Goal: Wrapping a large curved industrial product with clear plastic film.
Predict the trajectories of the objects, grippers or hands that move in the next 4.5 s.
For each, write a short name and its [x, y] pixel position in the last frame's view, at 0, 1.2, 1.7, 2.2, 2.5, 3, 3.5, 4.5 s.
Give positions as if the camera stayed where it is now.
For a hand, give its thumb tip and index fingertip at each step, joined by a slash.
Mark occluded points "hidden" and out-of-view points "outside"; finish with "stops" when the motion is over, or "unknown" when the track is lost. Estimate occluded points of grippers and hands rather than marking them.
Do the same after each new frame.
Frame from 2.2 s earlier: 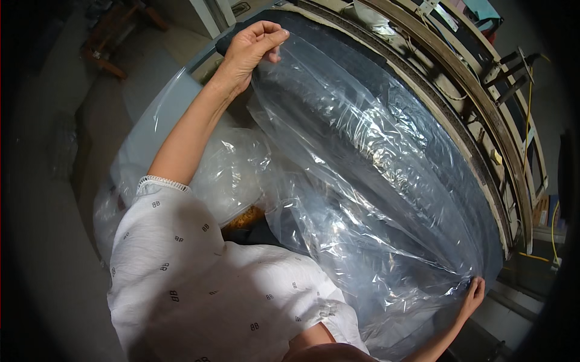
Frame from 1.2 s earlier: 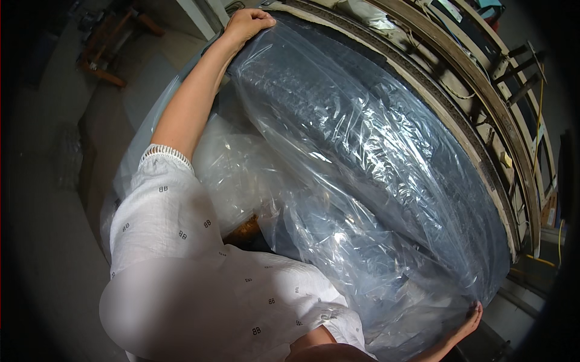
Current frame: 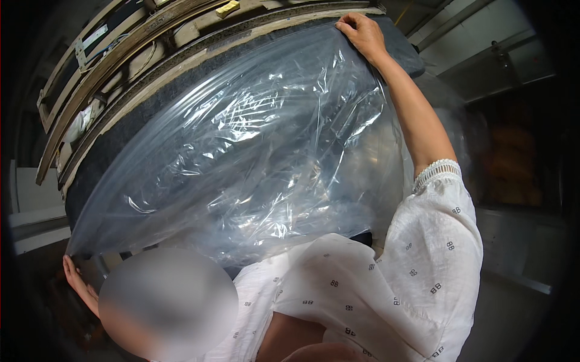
large clear plastic film bag: [258, 149] [230, 146] [230, 141] [219, 159] [214, 179] [201, 184] [223, 182] [246, 169]
thin clear plastic strip: hidden hidden hidden hidden [157, 72] [157, 72] [157, 72] [134, 168]
left hand: [66, 257]/[65, 254] [52, 190]/[49, 193] [54, 209]/[57, 205] [52, 213]/[55, 207] [66, 206]/[67, 201] [69, 214]/[66, 208] [66, 223]/[60, 221] [126, 272]/[130, 270]
right hand: [340, 25]/[343, 22] [346, 0]/[353, 1] outside [357, 16]/[356, 15] [394, 28]/[393, 32] [381, 27]/[379, 25] [374, 38]/[372, 41] [394, 47]/[395, 49]

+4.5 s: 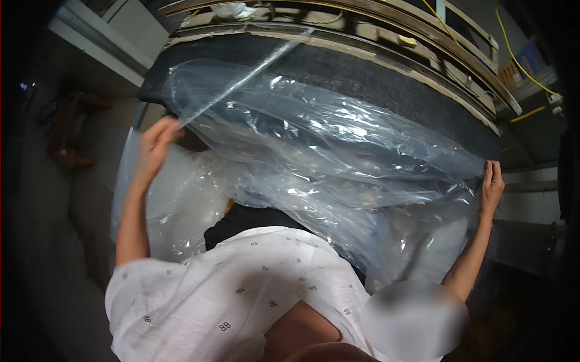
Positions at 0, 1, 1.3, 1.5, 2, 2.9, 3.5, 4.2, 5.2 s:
large clear plastic film bag: [322, 158] [320, 157] [305, 150] [297, 154] [276, 141] [312, 163] [311, 161] [307, 163] [326, 177]
small yellow block: [408, 41] [408, 41] [404, 40] [403, 41] [400, 47] [390, 92] stops
thin dark metal blade: hidden [389, 64] [389, 64] hidden hidden [394, 67] [395, 56] [386, 81] [489, 121]
left hand: [168, 134]/[171, 136] [163, 65]/[166, 62] [169, 61]/[172, 59] [167, 60]/[170, 58] [171, 61]/[173, 59] [168, 64]/[169, 60] [169, 62]/[169, 59] [168, 64]/[168, 60] [160, 68]/[160, 64]
right hand: [490, 162]/[489, 165] [452, 88]/[449, 83] [416, 51]/[420, 53] [415, 53]/[418, 48] [407, 53]/[414, 54] [411, 75]/[414, 72] [411, 65]/[412, 64] [407, 89]/[403, 82] [491, 123]/[488, 123]

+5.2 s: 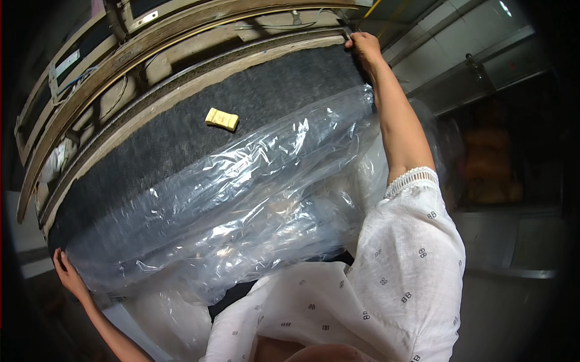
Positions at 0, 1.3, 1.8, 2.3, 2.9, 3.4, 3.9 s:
large clear plastic film bag: [245, 204] [164, 241] [139, 262] [140, 272] [187, 226] [210, 210] [220, 205]
small yellow block: [222, 119] [222, 119] [222, 119] [222, 119] [222, 119] [222, 119] [215, 93]
thin dark metal blade: [347, 34] [104, 129] [67, 171] [48, 196] [151, 93] [200, 81] hidden
left hand: [60, 254]/[57, 248] [63, 244]/[60, 241] stops
right hand: [351, 36]/[348, 38] [111, 138]/[116, 141] [70, 177]/[77, 180] [52, 200]/[59, 202] [165, 99]/[172, 91] [238, 86]/[244, 74] [222, 92]/[232, 79]

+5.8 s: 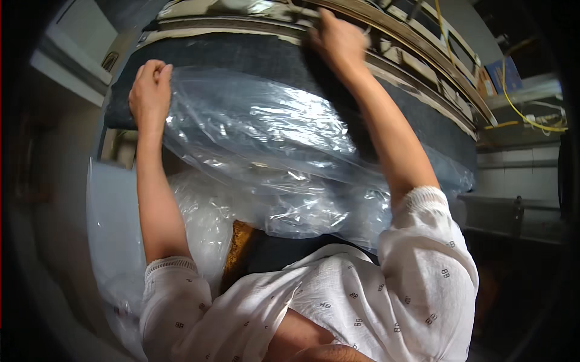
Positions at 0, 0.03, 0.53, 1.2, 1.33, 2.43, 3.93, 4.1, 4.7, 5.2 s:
large clear plastic film bag: [276, 154] [282, 154] [297, 163] [314, 168] [310, 167] [233, 156] [306, 167] [298, 168] [300, 174] [354, 175]
small yellow block: hidden hidden [457, 203] [411, 69] [410, 70] hidden [425, 71] stops
left hand: [168, 66]/[163, 70] [170, 65]/[164, 69] [166, 64]/[158, 67] [169, 62]/[160, 64] [163, 66]/[156, 67] [162, 74]/[156, 77] [161, 68]/[156, 71] [147, 63]/[153, 66] [161, 80]/[155, 74] [129, 60]/[127, 60]
right hand: [316, 31]/[324, 23] [342, 42]/[352, 34] [475, 194]/[435, 179] [412, 80]/[416, 75] [412, 78]/[417, 76] [180, 21]/[182, 14] [442, 95]/[441, 86] [454, 130]/[451, 123] [453, 176]/[454, 172] [449, 184]/[453, 180]

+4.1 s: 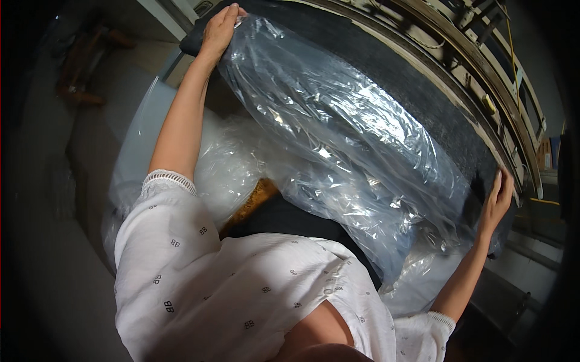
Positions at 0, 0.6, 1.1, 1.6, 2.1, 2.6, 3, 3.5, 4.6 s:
large clear plastic film bag: [340, 149] [336, 147] [388, 176] [399, 182] [381, 154] [385, 148] [399, 153] [409, 159] [351, 131]
left hand: [236, 8]/[242, 13] [245, 25]/[242, 20] [223, 4]/[221, 3] outside outside outside outside outside [216, 0]/outside
right hand: [500, 175]/[500, 168] [482, 228]/[485, 225] [476, 234]/[481, 232] [490, 235]/[493, 232] [518, 200]/[519, 197] [518, 180]/[517, 180] [516, 184]/[517, 193] [527, 194]/[522, 197] [508, 207]/[508, 207]

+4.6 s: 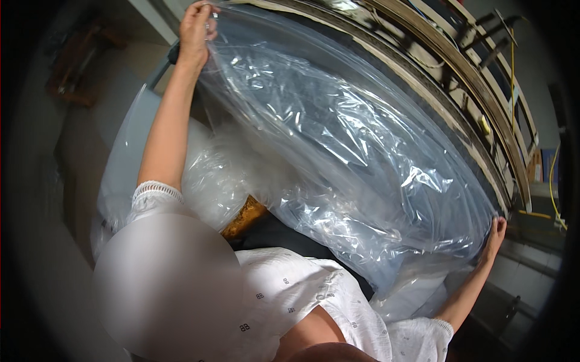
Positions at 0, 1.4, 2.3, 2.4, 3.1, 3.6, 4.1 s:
large clear plastic film bag: [344, 154] [438, 272] [406, 231] [398, 224] [352, 186] [328, 169] [323, 177]
left hand: [207, 8]/[212, 5] [440, 154]/[438, 140] [200, 19]/[200, 21] [202, 19]/[202, 21] [271, 10]/[270, 8] [274, 10]/[273, 8] [271, 2]/[272, 1]
right hand: [496, 219]/[497, 219] [485, 281]/[490, 279] [521, 274]/[527, 273] [498, 249]/[505, 240] [506, 190]/[509, 186] [352, 101]/[352, 94] [372, 260]/[391, 245]

